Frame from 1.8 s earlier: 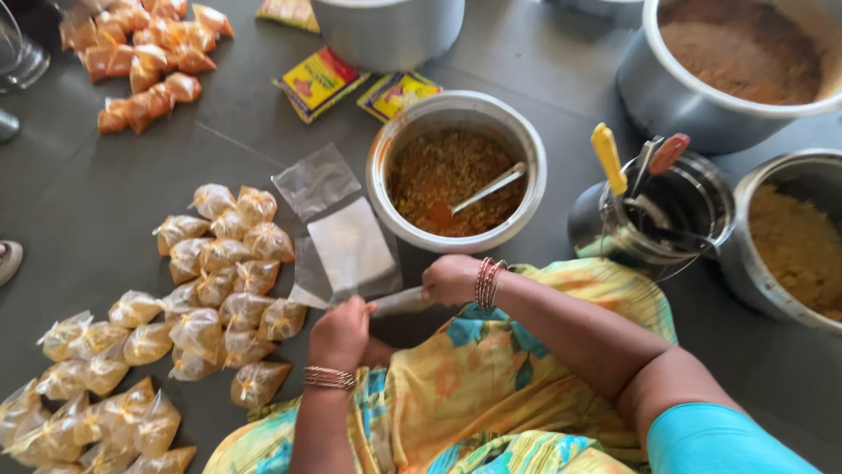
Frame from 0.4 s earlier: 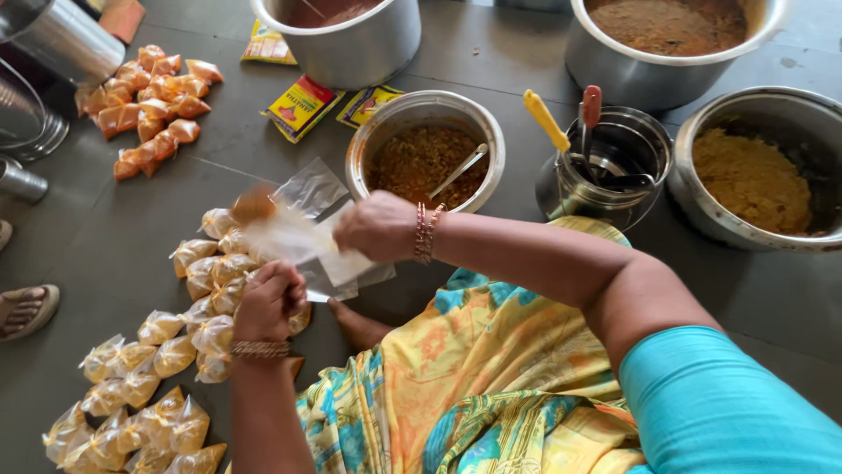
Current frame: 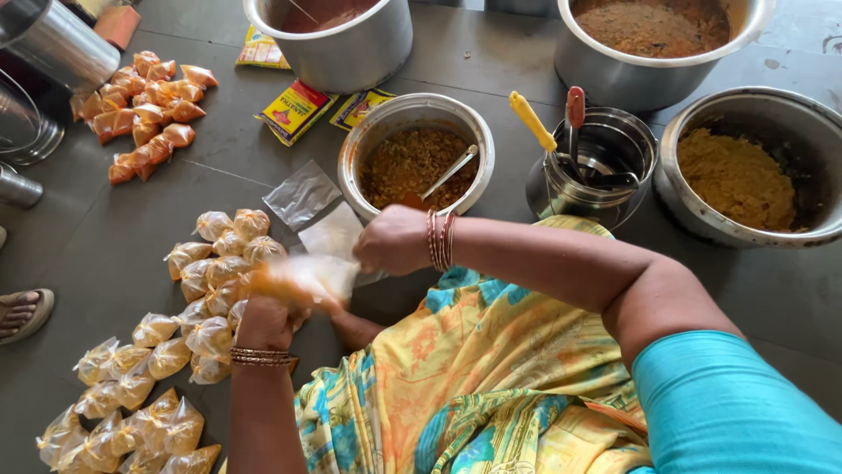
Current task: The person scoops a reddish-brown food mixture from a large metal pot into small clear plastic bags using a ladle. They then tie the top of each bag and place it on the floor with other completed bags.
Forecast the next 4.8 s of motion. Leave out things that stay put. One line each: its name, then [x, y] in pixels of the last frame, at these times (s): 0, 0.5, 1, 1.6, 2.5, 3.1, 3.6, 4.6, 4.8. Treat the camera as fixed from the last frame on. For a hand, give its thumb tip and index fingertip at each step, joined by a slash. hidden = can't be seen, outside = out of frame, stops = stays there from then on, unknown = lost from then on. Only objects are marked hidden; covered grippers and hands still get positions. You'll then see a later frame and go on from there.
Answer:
clear plastic bag filled with curry: [303, 279] [340, 264] [361, 308] [381, 324] [371, 316] [385, 310] [383, 312] [380, 296] [385, 302]
left hand: [299, 271]/[303, 283] [308, 275]/[312, 291] [326, 269]/[326, 288] [356, 292]/[361, 303] [370, 307]/[371, 310] [368, 298]/[360, 304] [365, 296]/[359, 288] [363, 286]/[357, 281] [371, 288]/[367, 285]
right hand: [369, 255]/[369, 257] [383, 253]/[382, 253] [393, 279]/[390, 278] [376, 295]/[372, 294] [379, 300]/[367, 299] [373, 288]/[366, 286] [372, 294]/[368, 292] [372, 277]/[374, 271] [373, 283]/[372, 276]

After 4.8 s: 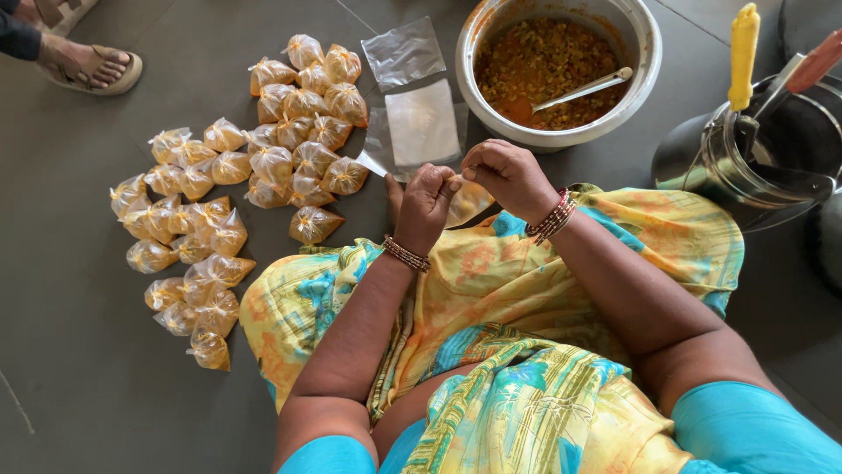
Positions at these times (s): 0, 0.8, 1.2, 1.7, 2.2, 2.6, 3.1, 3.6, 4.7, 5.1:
clear plastic bag filled with curry: [468, 200] [461, 201] [456, 182] [457, 195] [439, 200] [440, 201] [443, 208] [447, 218] [453, 225] [459, 230]
left hand: [459, 181]/[455, 176] [453, 175]/[456, 171] [440, 183]/[440, 178] [434, 183]/[433, 193] [431, 167]/[435, 184] [441, 187]/[450, 192] [436, 185]/[445, 194] [441, 211]/[438, 200] [444, 199]/[442, 191] [451, 209]/[450, 198]
right hand: [465, 176]/[468, 168] [470, 181]/[473, 174] [476, 166]/[483, 163] [488, 186]/[491, 189] [468, 223]/[464, 223] [453, 216]/[443, 210] [455, 200]/[442, 195] [452, 198]/[443, 193] [447, 200]/[443, 200] [451, 206]/[441, 202]

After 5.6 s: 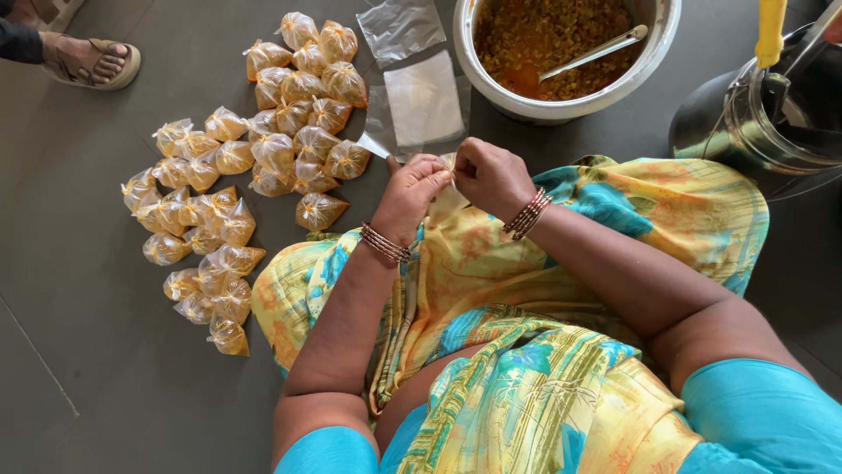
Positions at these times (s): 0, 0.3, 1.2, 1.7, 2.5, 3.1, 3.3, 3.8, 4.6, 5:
clear plastic bag filled with curry: [450, 188] [448, 190] [446, 189] [443, 195] [467, 235] [452, 187] [449, 184] [441, 198] [464, 221] [466, 216]
left hand: [444, 175]/[449, 180] [441, 175]/[447, 177] [435, 180]/[427, 185] [431, 183]/[420, 187] [434, 186]/[442, 191] [432, 179]/[434, 180] [430, 181]/[431, 185] [424, 181]/[424, 188] [450, 202]/[454, 205] [455, 203]/[449, 199]
right hand: [453, 178]/[464, 166] [457, 181]/[460, 167] [466, 184]/[479, 182] [459, 201]/[469, 198] [455, 206]/[454, 200] [470, 182]/[474, 173] [469, 185]/[474, 174] [456, 203]/[461, 191] [463, 197]/[462, 192] [457, 194]/[456, 187]

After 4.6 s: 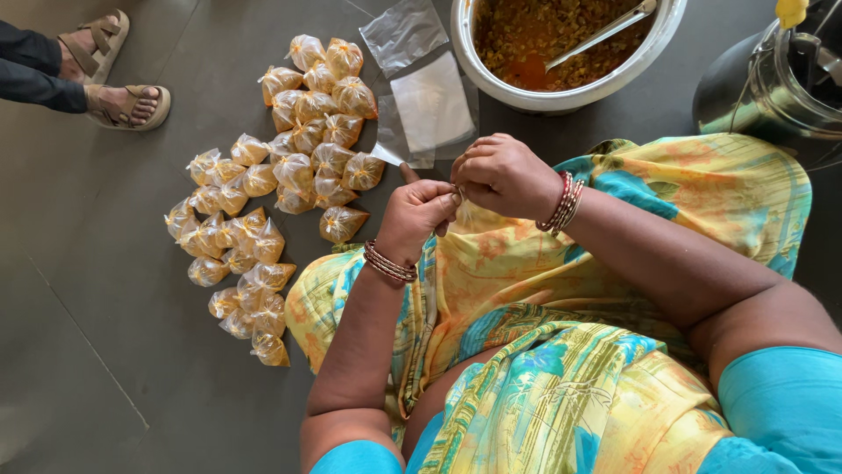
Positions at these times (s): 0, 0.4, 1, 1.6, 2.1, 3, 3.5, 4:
clear plastic bag filled with curry: [471, 213] [472, 208] [491, 225] [490, 232] [494, 230] [453, 182] [456, 195] [444, 201]
left hand: [455, 195]/[461, 197] [457, 196]/[451, 193] [472, 219]/[470, 205] [471, 219]/[468, 202] [473, 213]/[470, 200] [448, 197]/[453, 193] [459, 199]/[459, 196] [447, 199]/[438, 194]
right hand: [465, 190]/[464, 185] [459, 187]/[456, 180] [476, 209]/[462, 204] [468, 206]/[460, 214] [464, 202]/[456, 210] [463, 196]/[474, 195] [476, 195]/[478, 193] [473, 213]/[471, 214]

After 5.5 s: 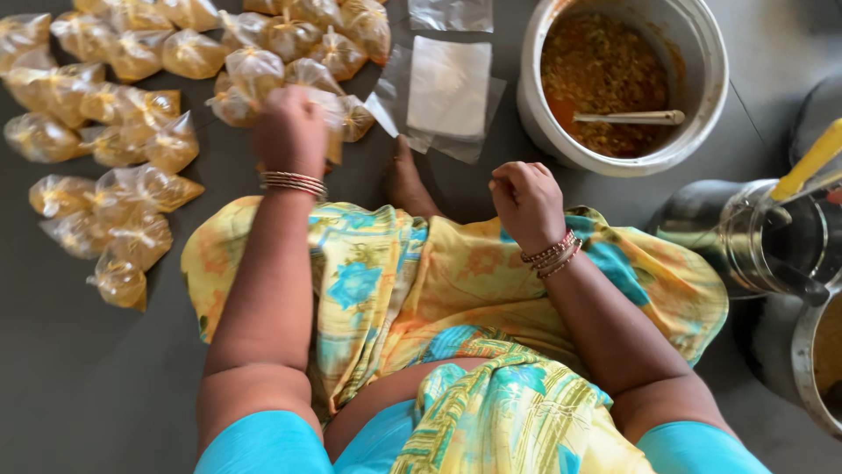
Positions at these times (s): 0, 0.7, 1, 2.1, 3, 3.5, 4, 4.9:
clear plastic bag filled with curry: [325, 125] [269, 139] stops
empty clear plastic bag: [425, 99] [437, 89] [450, 82] [451, 170] [492, 173] [472, 179] [488, 196] [458, 178]
left hand: [312, 102]/[308, 104] [404, 106]/[402, 111] [418, 107]/[417, 110] [412, 159]/[409, 147] [479, 187]/[466, 180] [460, 189]/[468, 180] [460, 199]/[471, 190] [440, 159]/[440, 154]
right hand: [496, 184]/[500, 178] [483, 195]/[489, 195] [482, 185]/[491, 158] [491, 181]/[500, 140] [487, 169]/[503, 146] [491, 200]/[482, 172] [513, 204]/[500, 194] [492, 205]/[479, 167]

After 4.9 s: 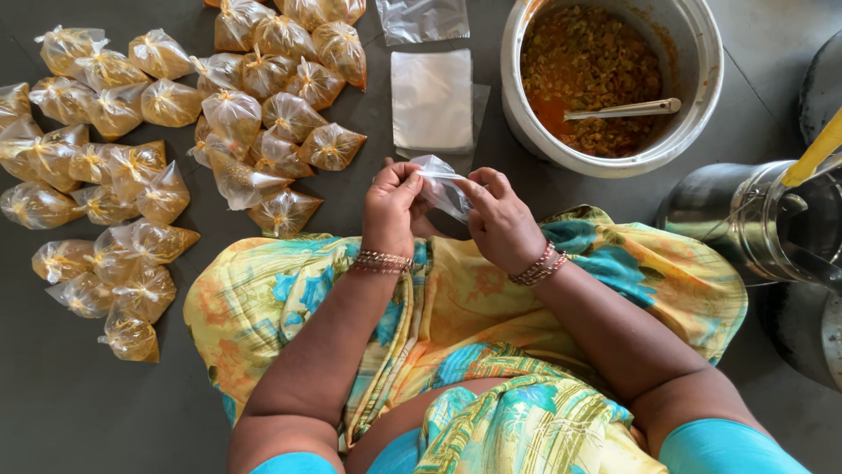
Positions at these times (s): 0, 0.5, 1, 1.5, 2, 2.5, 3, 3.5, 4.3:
empty clear plastic bag: [441, 188] [516, 240] [453, 170] [459, 182] [459, 168] [452, 192] [445, 188] [441, 190] [438, 158]
steel serving spoon: [613, 112] [613, 112] [613, 112] [613, 112] [613, 112] [613, 112] [571, 113] [566, 112] [560, 96]
left hand: [420, 171]/[420, 166] [489, 295]/[488, 259] [445, 183]/[450, 165] [420, 172]/[424, 155] [441, 178]/[449, 152] [430, 190]/[438, 162] [424, 188]/[430, 161] [421, 189]/[427, 163] [419, 155]/[425, 131]
right hand: [477, 212]/[460, 176] [570, 290]/[572, 240] [494, 203]/[489, 166] [499, 184]/[491, 163] [481, 182]/[480, 150] [530, 151]/[525, 134] [604, 120]/[610, 108] [587, 121]/[581, 119] [573, 109]/[568, 113]

